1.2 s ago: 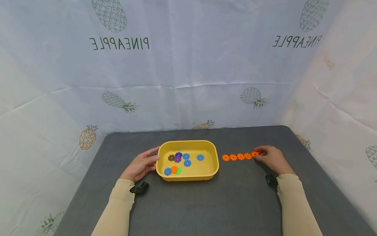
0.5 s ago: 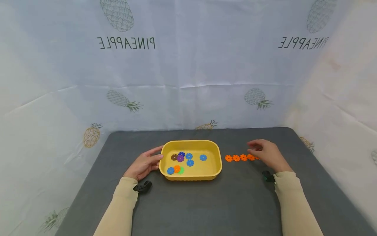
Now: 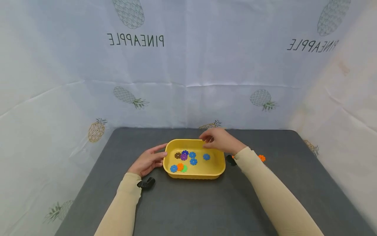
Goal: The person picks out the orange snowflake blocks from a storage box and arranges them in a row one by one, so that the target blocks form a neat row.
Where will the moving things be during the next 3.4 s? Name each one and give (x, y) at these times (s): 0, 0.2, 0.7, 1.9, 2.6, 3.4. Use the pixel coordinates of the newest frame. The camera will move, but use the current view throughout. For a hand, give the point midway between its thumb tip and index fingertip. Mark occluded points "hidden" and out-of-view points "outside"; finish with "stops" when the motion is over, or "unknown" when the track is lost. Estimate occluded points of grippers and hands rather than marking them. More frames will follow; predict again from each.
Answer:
orange snowflake block: (180, 167) (180, 167) (180, 167) (180, 158) (202, 142) (253, 146)
right hand: (202, 145) (189, 152) (178, 166) (176, 161) (201, 144) (253, 148)

